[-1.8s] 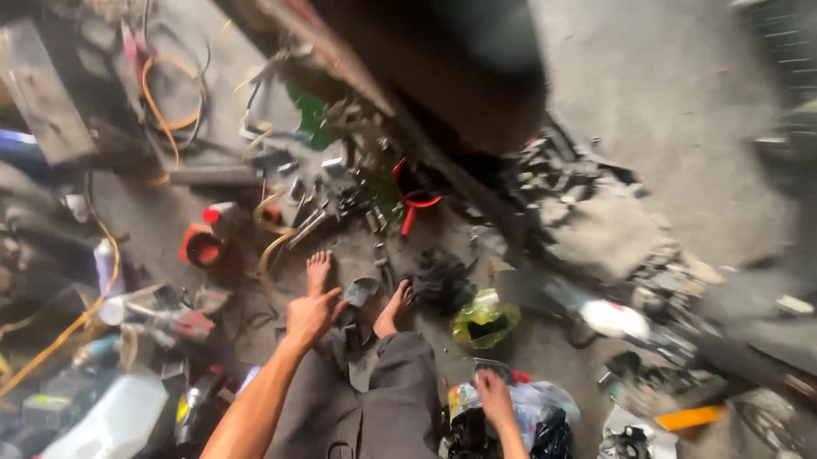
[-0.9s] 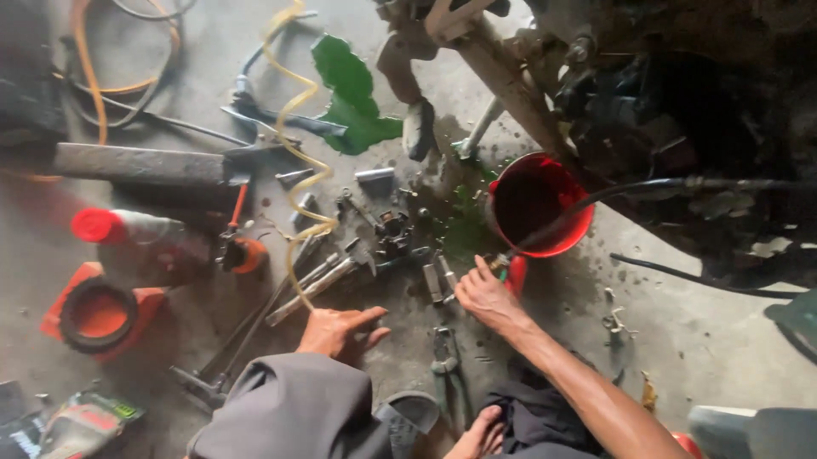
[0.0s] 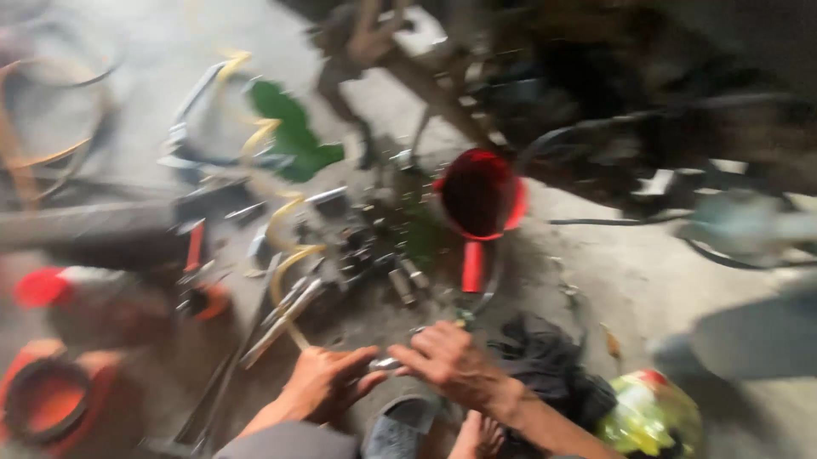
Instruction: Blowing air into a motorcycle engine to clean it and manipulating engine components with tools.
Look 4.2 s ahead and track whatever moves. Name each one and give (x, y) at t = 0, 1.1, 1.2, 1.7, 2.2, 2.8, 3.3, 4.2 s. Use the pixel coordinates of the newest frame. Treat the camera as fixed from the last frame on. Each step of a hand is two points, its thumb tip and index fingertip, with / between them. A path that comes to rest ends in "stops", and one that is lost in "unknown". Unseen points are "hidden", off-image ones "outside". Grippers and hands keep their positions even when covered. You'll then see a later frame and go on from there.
yellow coiled air hose: (283, 223) (374, 238) (380, 234) (364, 228) (352, 225) (364, 210) (328, 199) (307, 183)
black rubber hose with metal valve: (526, 159) (560, 161) (557, 166) (541, 153) (499, 156) (500, 124) (500, 157) (479, 164)
left hand: (383, 377)/(380, 357) (390, 388)/(381, 368) (396, 395)/(390, 365) (398, 381)/(391, 355) (375, 348)/(371, 324) (402, 297)/(384, 257) (355, 305)/(356, 245) (330, 227)/(334, 194)
right hand: (397, 371)/(395, 348) (415, 384)/(425, 378) (417, 384)/(429, 381) (409, 370)/(416, 360) (471, 284)/(455, 268) (539, 197)/(544, 168) (563, 131)/(579, 117) (588, 128)/(587, 118)

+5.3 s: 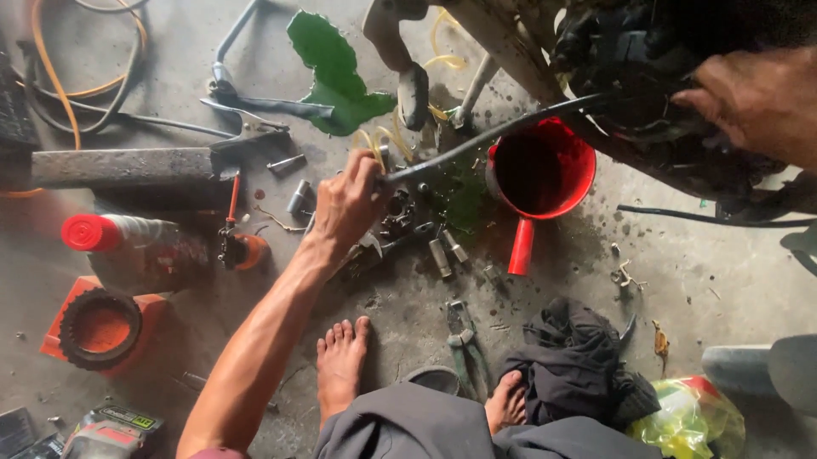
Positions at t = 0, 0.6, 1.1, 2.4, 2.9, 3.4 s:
black rubber hose with metal valve: (536, 117) (541, 106) (551, 100) (561, 108) (562, 106) (546, 113)
left hand: (387, 178)/(378, 177) (393, 163)/(372, 170) (394, 161)/(374, 167) unknown
right hand: (719, 73)/(761, 61) (679, 99)/(721, 90) (679, 104)/(718, 92) (679, 107)/(690, 86) (679, 106)/(691, 83) (682, 107)/(702, 92)

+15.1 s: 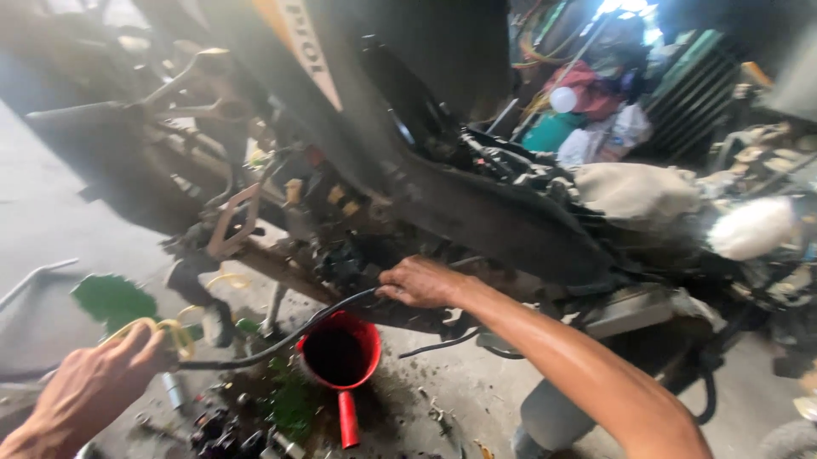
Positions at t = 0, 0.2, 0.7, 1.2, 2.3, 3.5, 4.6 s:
yellow coiled air hose: (163, 326) (165, 328) (163, 328) (169, 324) (170, 354) (179, 345) (178, 350)
black rubber hose with metal valve: (314, 319) (318, 319) (317, 318) (322, 325) (317, 310) (342, 323) (353, 311)
left hand: (138, 368)/(161, 335) (139, 365)/(161, 335) (127, 365)/(156, 334) (188, 412)/(181, 341) (161, 356)/(135, 344) (245, 411)/(235, 374) (365, 295)/(363, 317)
right hand: (378, 294)/(391, 293) (380, 294)/(392, 293) (380, 294)/(392, 295) (382, 293)/(394, 294) (380, 289)/(390, 289) (395, 303)/(396, 295) (397, 294)/(391, 286)

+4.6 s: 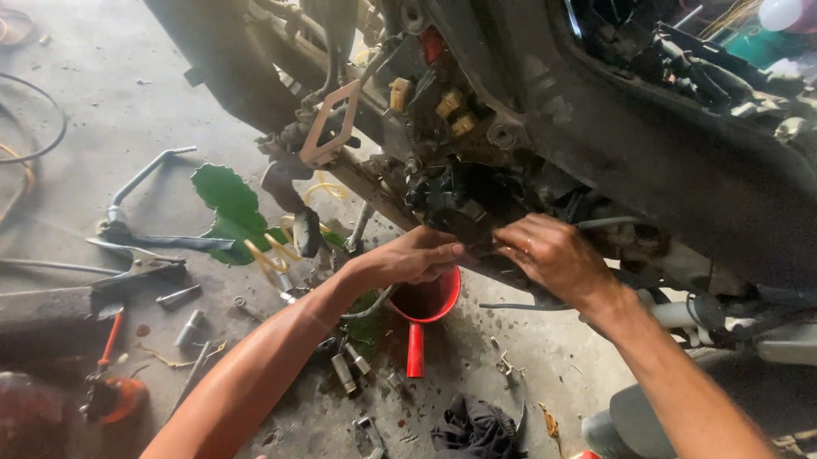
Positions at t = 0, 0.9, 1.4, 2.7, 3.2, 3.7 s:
black rubber hose with metal valve: (440, 251) (455, 231) (424, 228) (432, 250) stops
dark gray rag: (475, 430) (475, 430) outside outside (495, 444) outside
left hand: (462, 243)/(455, 268) (459, 242)/(462, 245) (439, 297)/(448, 278) (514, 449)/outside (378, 456)/(382, 428) (485, 449)/(479, 448)
right hand: (500, 250)/(496, 238) (513, 311)/(528, 277) outside unknown

